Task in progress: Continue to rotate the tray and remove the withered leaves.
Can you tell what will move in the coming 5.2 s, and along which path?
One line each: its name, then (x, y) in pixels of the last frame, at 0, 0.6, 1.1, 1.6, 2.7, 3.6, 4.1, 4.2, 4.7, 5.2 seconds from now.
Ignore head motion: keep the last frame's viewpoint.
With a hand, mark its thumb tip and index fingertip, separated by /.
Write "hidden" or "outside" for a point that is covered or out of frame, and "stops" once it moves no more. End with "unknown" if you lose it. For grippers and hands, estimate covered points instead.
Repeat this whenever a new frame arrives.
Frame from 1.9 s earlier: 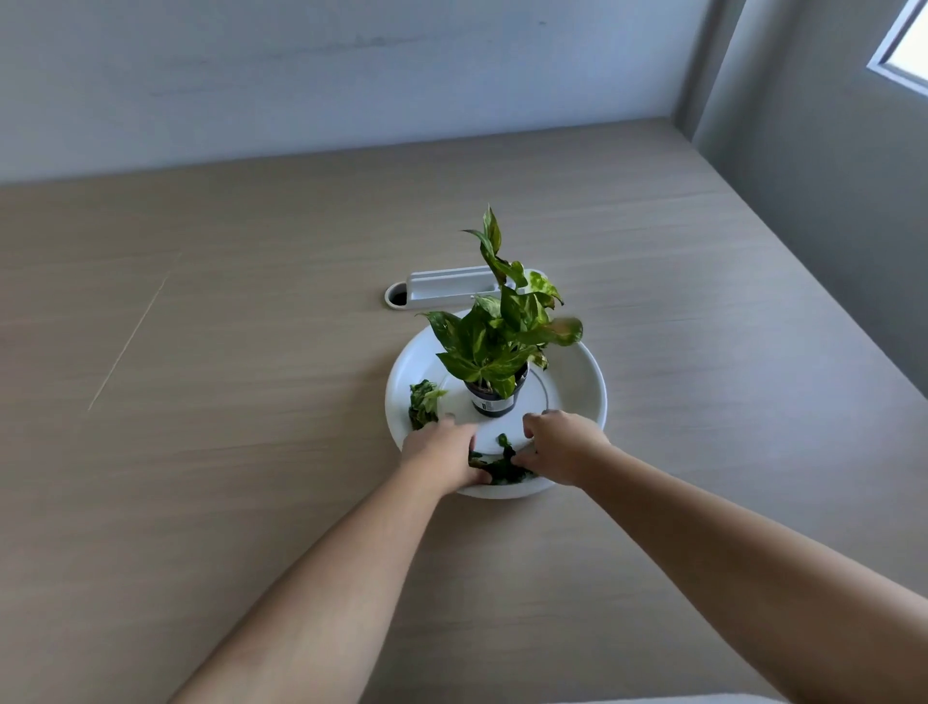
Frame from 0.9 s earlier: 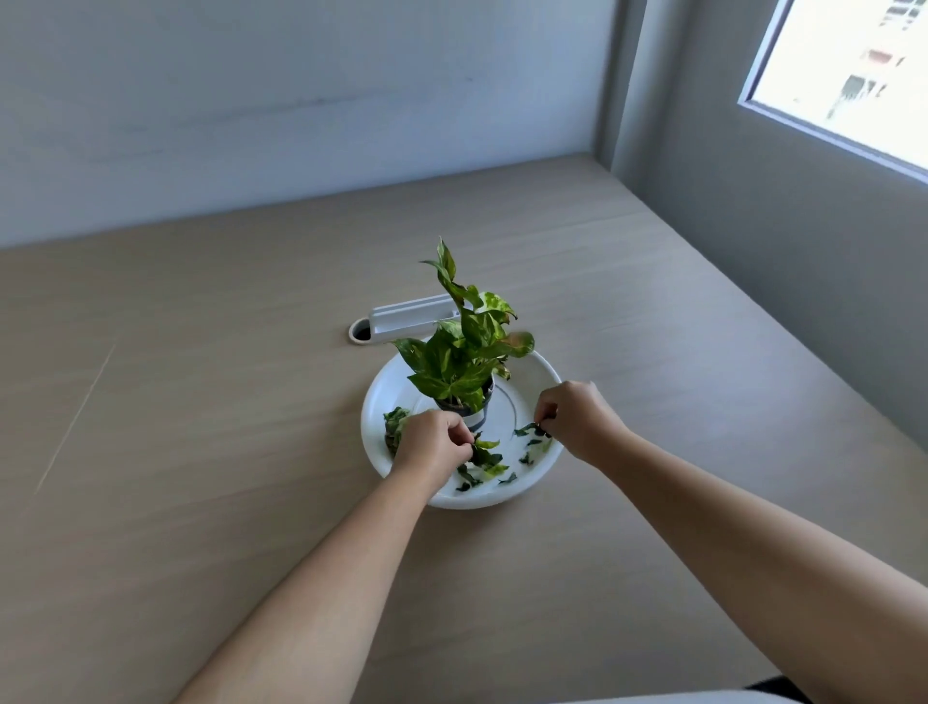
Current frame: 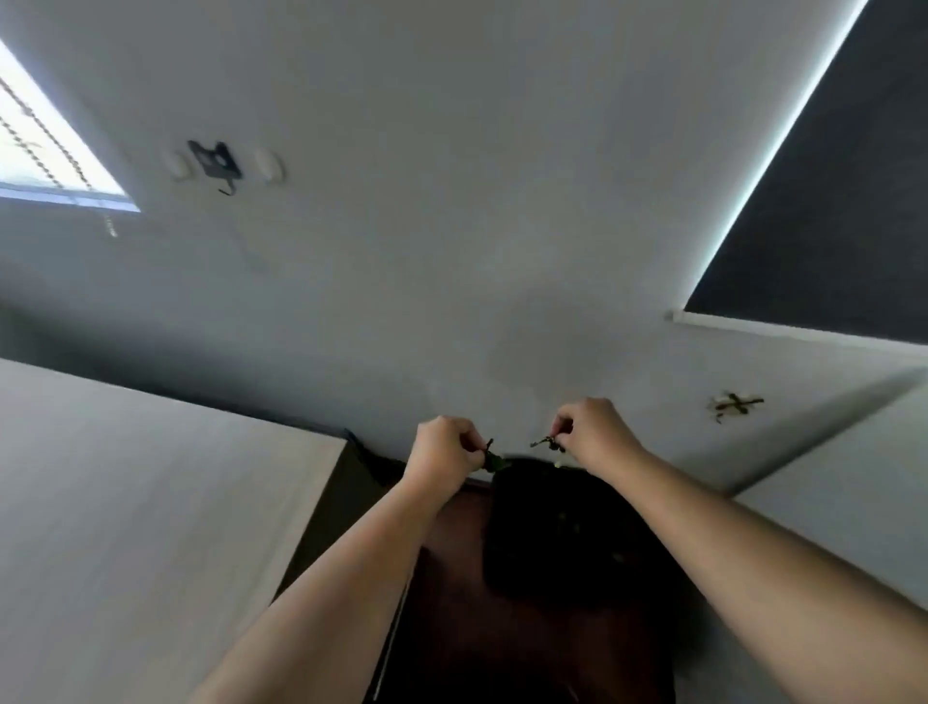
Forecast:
bunch of broad leaf scraps: (492, 459) (565, 488) hidden hidden hidden hidden hidden hidden hidden hidden
bunch of thin leaf scraps: (551, 441) (585, 515) hidden hidden hidden hidden hidden hidden hidden hidden
pinch of dark leaf scraps: hidden hidden hidden hidden outside outside (22, 674) (188, 579) (554, 492) (567, 491)
pale green leaf scraps: hidden hidden hidden hidden outside outside (133, 594) (280, 530) (643, 503) (591, 511)
left hand: (475, 455)/(479, 451) (550, 491)/(551, 478) (496, 434)/(496, 421) outside outside outside (0, 690)/(22, 669) (167, 593)/(183, 581) (544, 482)/(555, 483) (554, 489)/(555, 488)
right hand: (567, 438)/(553, 440) (600, 509)/(600, 491) (577, 426)/(561, 422) (110, 577)/(90, 603) outside outside (142, 576)/(130, 580) (294, 514)/(279, 519) (655, 500)/(647, 497) (617, 520)/(602, 513)

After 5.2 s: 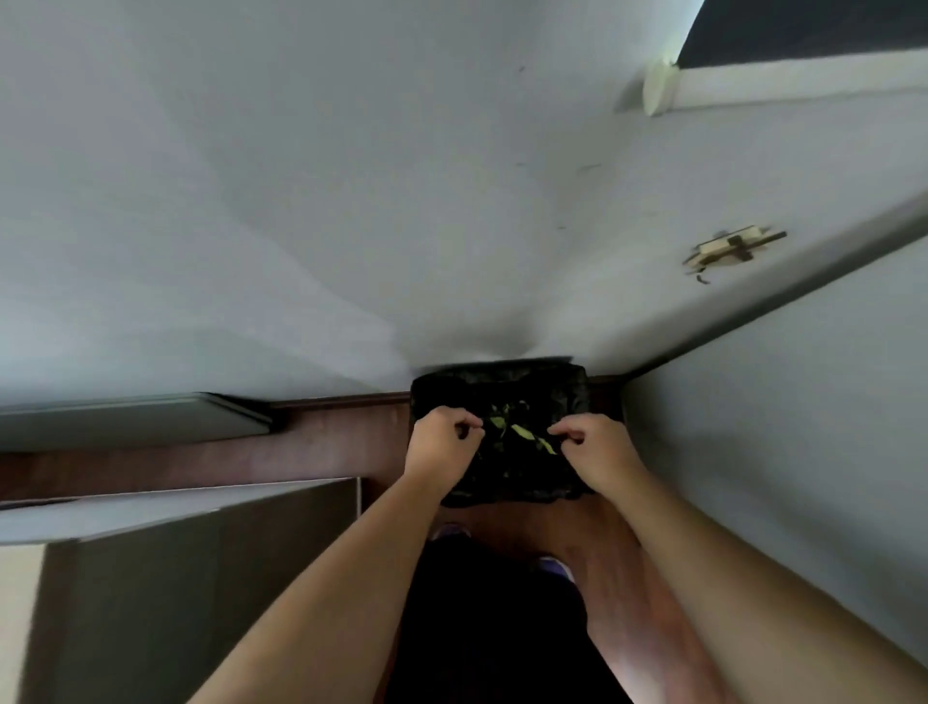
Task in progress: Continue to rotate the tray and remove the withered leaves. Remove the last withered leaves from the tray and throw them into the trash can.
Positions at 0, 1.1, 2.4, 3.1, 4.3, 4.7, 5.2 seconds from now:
pinch of tiny leaf bits: hidden hidden outside outside outside (393, 573) hidden
right hand: (569, 443)/(549, 436) outside outside outside outside (506, 485)/(482, 515) (565, 508)/(549, 516)

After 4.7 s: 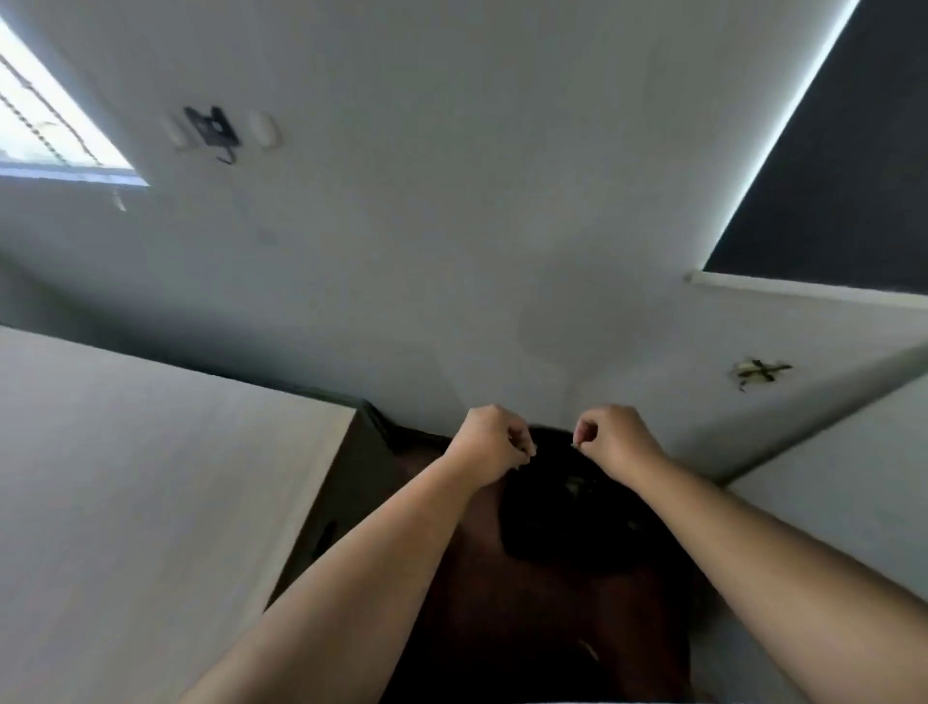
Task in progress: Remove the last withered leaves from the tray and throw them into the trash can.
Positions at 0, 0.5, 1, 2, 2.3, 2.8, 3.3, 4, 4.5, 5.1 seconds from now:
left hand: (519, 460)/(526, 454) (543, 514)/(546, 514) (558, 476)/(555, 453) outside outside outside outside outside outside outside
right hand: (591, 446)/(576, 449) (617, 535)/(605, 531) (622, 503)/(618, 496) outside outside outside outside outside outside outside

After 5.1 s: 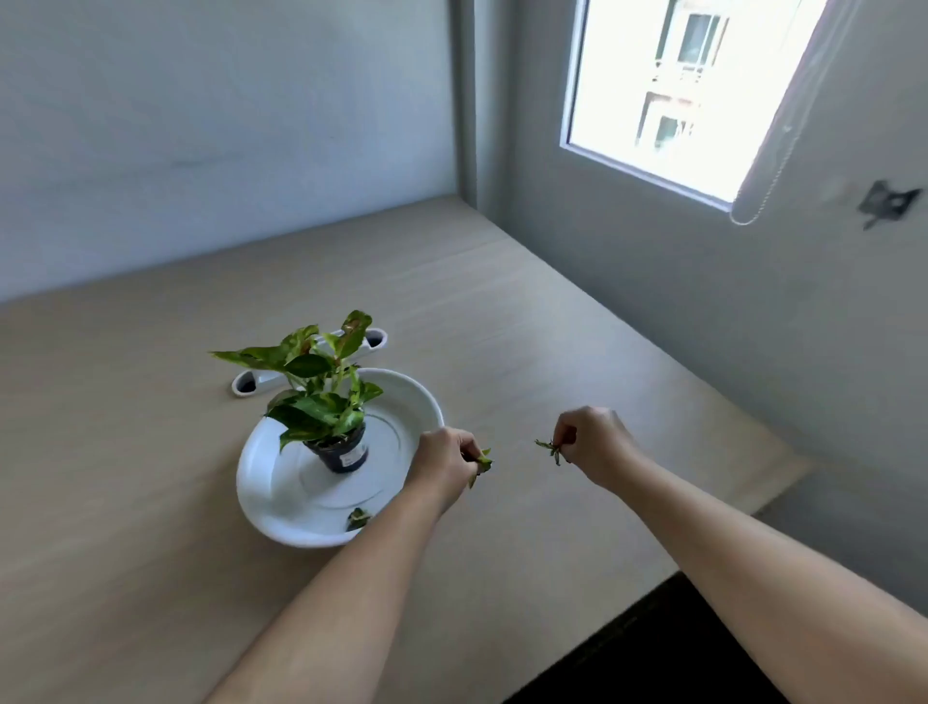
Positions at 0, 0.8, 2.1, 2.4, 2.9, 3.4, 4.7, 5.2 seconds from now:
clump of withered leaves: (481, 463) outside hidden hidden hidden hidden hidden hidden
clump of leaves and stems: (551, 449) outside hidden hidden hidden hidden hidden hidden
small dark leaf piece: (357, 518) (357, 518) (357, 518) (357, 518) (357, 518) (364, 519) (294, 501) (517, 476)
small light green leaf piece: (386, 511) (386, 511) (386, 511) (386, 511) (386, 511) (384, 513) (366, 488) (590, 470)
left hand: (483, 466)/(485, 465) outside outside/(926, 514) (653, 492)/(640, 487) (355, 516)/(356, 505) (356, 520)/(360, 509) (292, 509)/(292, 506) (510, 485)/(515, 484)
right hand: (576, 446)/(557, 448) outside outside (782, 472)/(770, 469) (473, 474)/(460, 476) (391, 499)/(389, 492) (376, 487)/(372, 490) (601, 479)/(601, 480)

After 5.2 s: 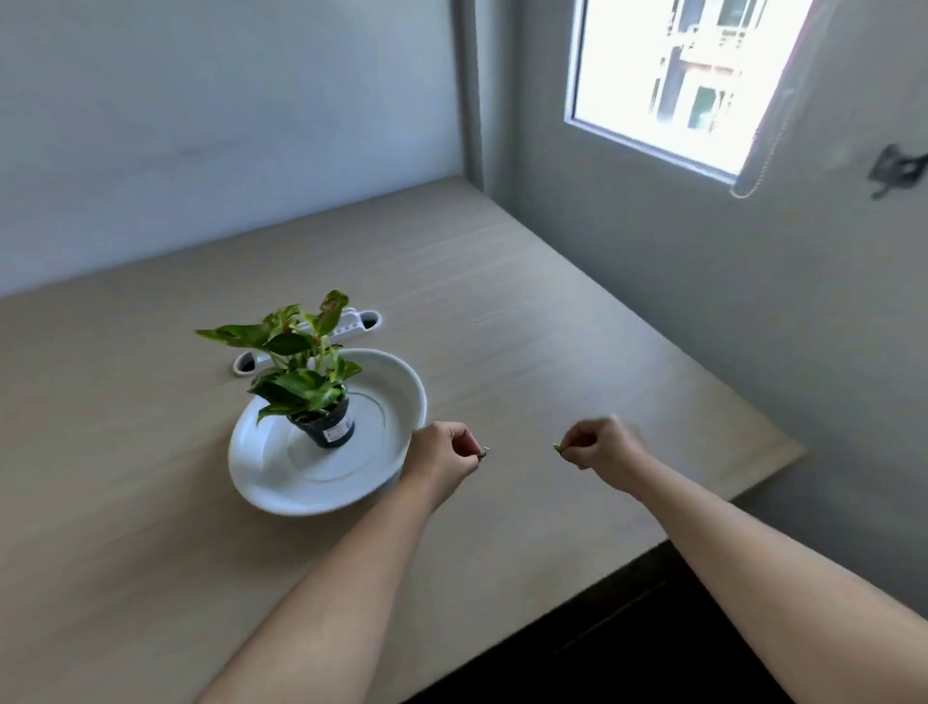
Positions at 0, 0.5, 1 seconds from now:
small dark leaf piece: (483, 453) outside outside
small light green leaf piece: (558, 449) outside outside
left hand: (477, 461)/(481, 460) outside outside
right hand: (569, 457)/(565, 457) outside outside

